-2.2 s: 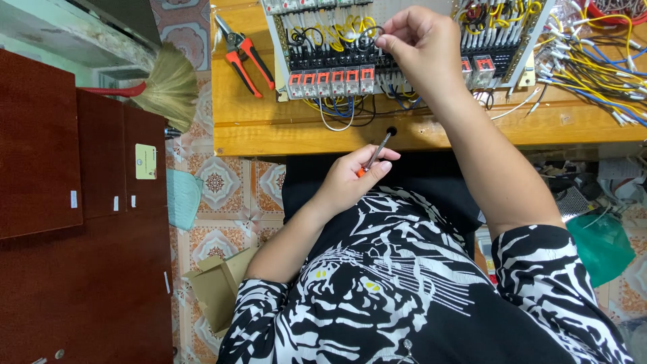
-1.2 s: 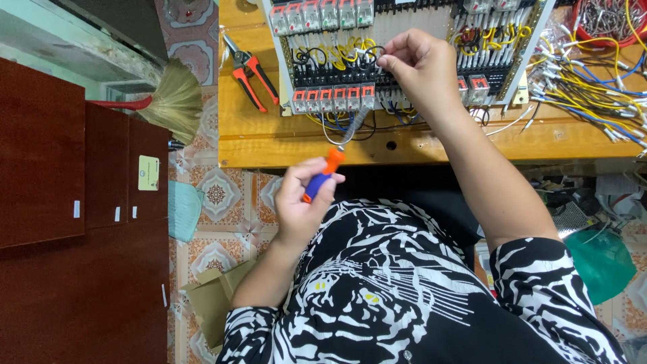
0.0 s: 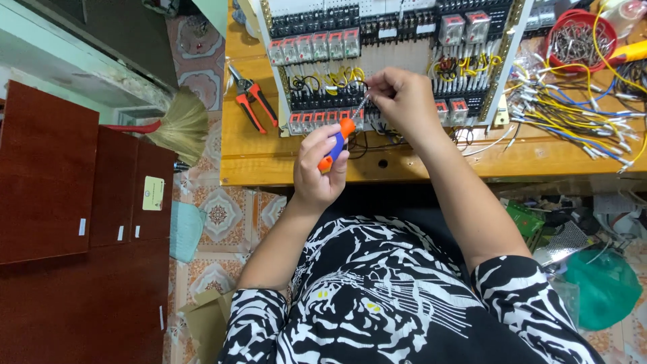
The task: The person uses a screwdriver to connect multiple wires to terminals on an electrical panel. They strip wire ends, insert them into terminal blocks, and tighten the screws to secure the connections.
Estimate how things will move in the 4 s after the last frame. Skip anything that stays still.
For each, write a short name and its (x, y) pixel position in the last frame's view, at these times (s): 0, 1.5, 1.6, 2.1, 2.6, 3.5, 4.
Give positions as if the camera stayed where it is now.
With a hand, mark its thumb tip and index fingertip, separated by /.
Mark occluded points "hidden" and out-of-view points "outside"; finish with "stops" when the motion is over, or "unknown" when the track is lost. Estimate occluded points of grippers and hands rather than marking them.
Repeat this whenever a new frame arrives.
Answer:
orange and blue screwdriver: (346, 127) (360, 140) stops
left hand: (345, 153)/(331, 139) (367, 168)/(360, 160) (370, 169)/(364, 162) (370, 165)/(379, 160) (376, 165)/(377, 157) (366, 159)/(368, 151) (371, 158)/(382, 143)

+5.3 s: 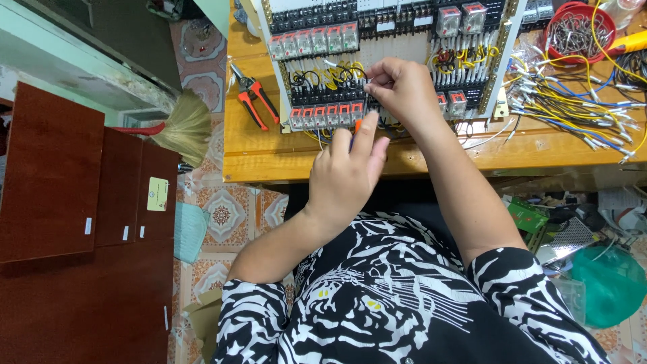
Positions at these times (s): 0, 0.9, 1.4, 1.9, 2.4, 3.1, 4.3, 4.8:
orange and blue screwdriver: (359, 124) (361, 125) (362, 124) (366, 124) (311, 146) (258, 150) (332, 88) (353, 64)
short black wire with white ferrules: (356, 70) (354, 67) (355, 67) (358, 67) (352, 71) (362, 62) (369, 61) (370, 58)
left hand: (386, 142)/(373, 115) (364, 139)/(375, 144) (367, 139)/(380, 133) (371, 137)/(381, 136) (309, 167)/(308, 164) (259, 171)/(252, 175) (332, 108)/(328, 100) (359, 84)/(365, 71)
right hand: (365, 87)/(367, 78) (366, 85)/(367, 76) (366, 86)/(366, 75) (370, 80)/(367, 63) (342, 70)/(347, 68) (358, 66)/(353, 54) (371, 52)/(364, 58) (366, 58)/(367, 64)

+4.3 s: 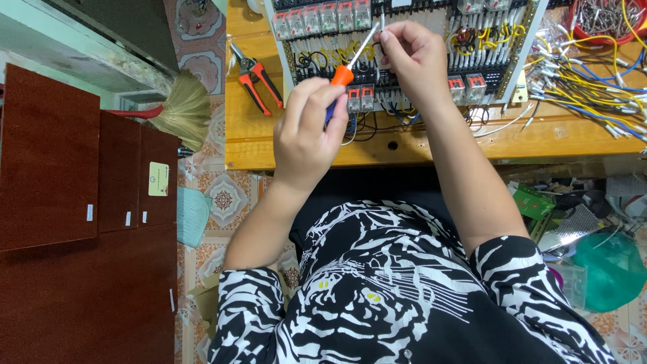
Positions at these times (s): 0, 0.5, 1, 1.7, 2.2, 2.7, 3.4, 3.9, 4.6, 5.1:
orange and blue screwdriver: (343, 75) (366, 48) (376, 26) (384, 11) (382, 14) (380, 18) (382, 33) (364, 28) hidden hidden
left hand: (342, 96)/(338, 88) (372, 70)/(379, 56) (366, 59)/(372, 41) (367, 54)/(383, 27) (379, 40)/(388, 24) (365, 44)/(389, 20) (399, 52)/(376, 2) (376, 69)/outside (379, 55)/outside (397, 39)/outside
right hand: (383, 34)/(375, 40) (377, 40)/(378, 47) (376, 48)/(375, 54) (367, 39)/(373, 52) (374, 42)/(378, 52) (373, 32)/(393, 55) (371, 31)/(372, 47) (377, 38)/(393, 58) (371, 36)/(373, 47) (374, 37)/(372, 42)

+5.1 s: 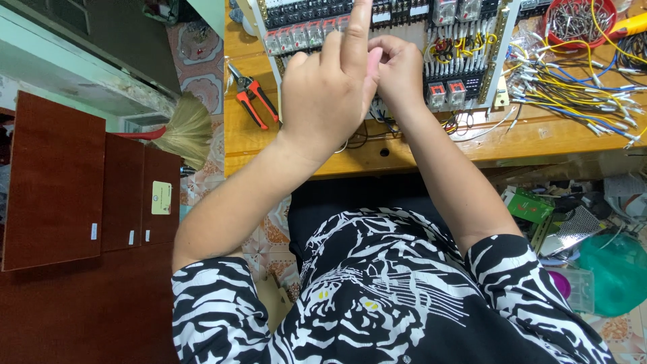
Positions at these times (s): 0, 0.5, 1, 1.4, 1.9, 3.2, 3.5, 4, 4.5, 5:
left hand: (380, 51)/(364, 0) (382, 50)/(376, 2) (370, 49)/outside (367, 49)/outside (366, 49)/outside (378, 47)/outside (361, 63)/(370, 19) (347, 52)/(380, 8) (369, 51)/(376, 42) (379, 55)/(380, 60)
right hand: (362, 52)/(360, 57) (365, 52)/(361, 58) (364, 52)/(364, 58) (362, 50)/(363, 55) (364, 46)/(363, 51) (365, 39)/(368, 41) (362, 39)/(367, 43) (365, 41)/(365, 44) (372, 45)/(381, 60) (366, 50)/(372, 53)

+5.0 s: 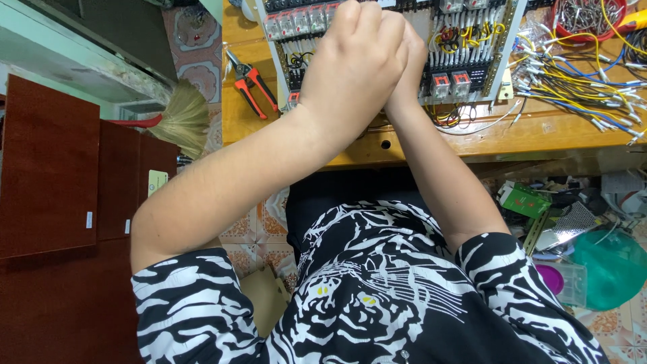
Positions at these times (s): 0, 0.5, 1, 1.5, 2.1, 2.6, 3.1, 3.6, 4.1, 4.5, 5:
orange and blue screwdriver: hidden (332, 49) (304, 155) (304, 155) (299, 162) (389, 205) (378, 202) (374, 199) (373, 201) (386, 179) (378, 178)
yellow wire with white ferrules: hidden hidden hidden hidden hidden hidden hidden hidden (593, 56) (410, 136) (387, 171)
left hand: (383, 44)/(384, 50) (320, 75)/(327, 67) (294, 167)/(287, 134) (296, 170)/(286, 148) (297, 177)/(291, 151) (388, 209)/(397, 214) (381, 189)/(395, 195) (378, 183)/(395, 182) (379, 182)/(390, 166) (388, 160)/(406, 164) (394, 175)/(390, 184)
right hand: (369, 38)/(375, 43) (362, 57)/(362, 51) (376, 38)/(372, 17) (375, 20)/outside (377, 37)/outside (588, 91)/(593, 82) (579, 80)/(582, 79) (568, 86)/(574, 88) (597, 57)/(600, 61) (439, 144)/(430, 140) (404, 172)/(399, 172)

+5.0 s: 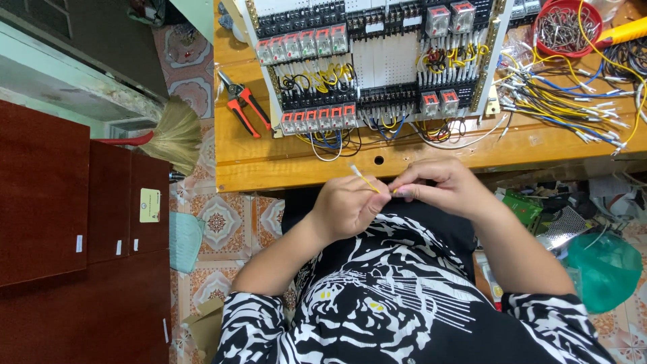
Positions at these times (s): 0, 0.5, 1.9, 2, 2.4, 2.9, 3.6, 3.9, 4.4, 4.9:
orange and blue screwdriver: (372, 197) hidden (383, 213) (384, 204) hidden hidden (361, 203) (368, 210) hidden hidden
yellow wire with white ferrules: (380, 190) (381, 178) (389, 203) (389, 197) (385, 179) (385, 197) (386, 194) (390, 198) (389, 201) (384, 206)
left hand: (387, 195)/(384, 202) (389, 190)/(380, 201) (399, 210)/(396, 237) (393, 200)/(386, 212) (390, 176)/(384, 203) (380, 184)/(381, 185) (378, 207)/(393, 176) (394, 219)/(395, 176) (380, 211)/(399, 177) (377, 193)/(376, 155)
right hand: (397, 190)/(393, 191) (387, 187)/(393, 188) (397, 199)/(392, 198) (395, 183)/(393, 190) (404, 179)/(402, 182) (393, 192)/(392, 199) (392, 189)/(394, 194) (395, 196)/(397, 202) (397, 193)/(399, 199) (393, 205)/(391, 209)

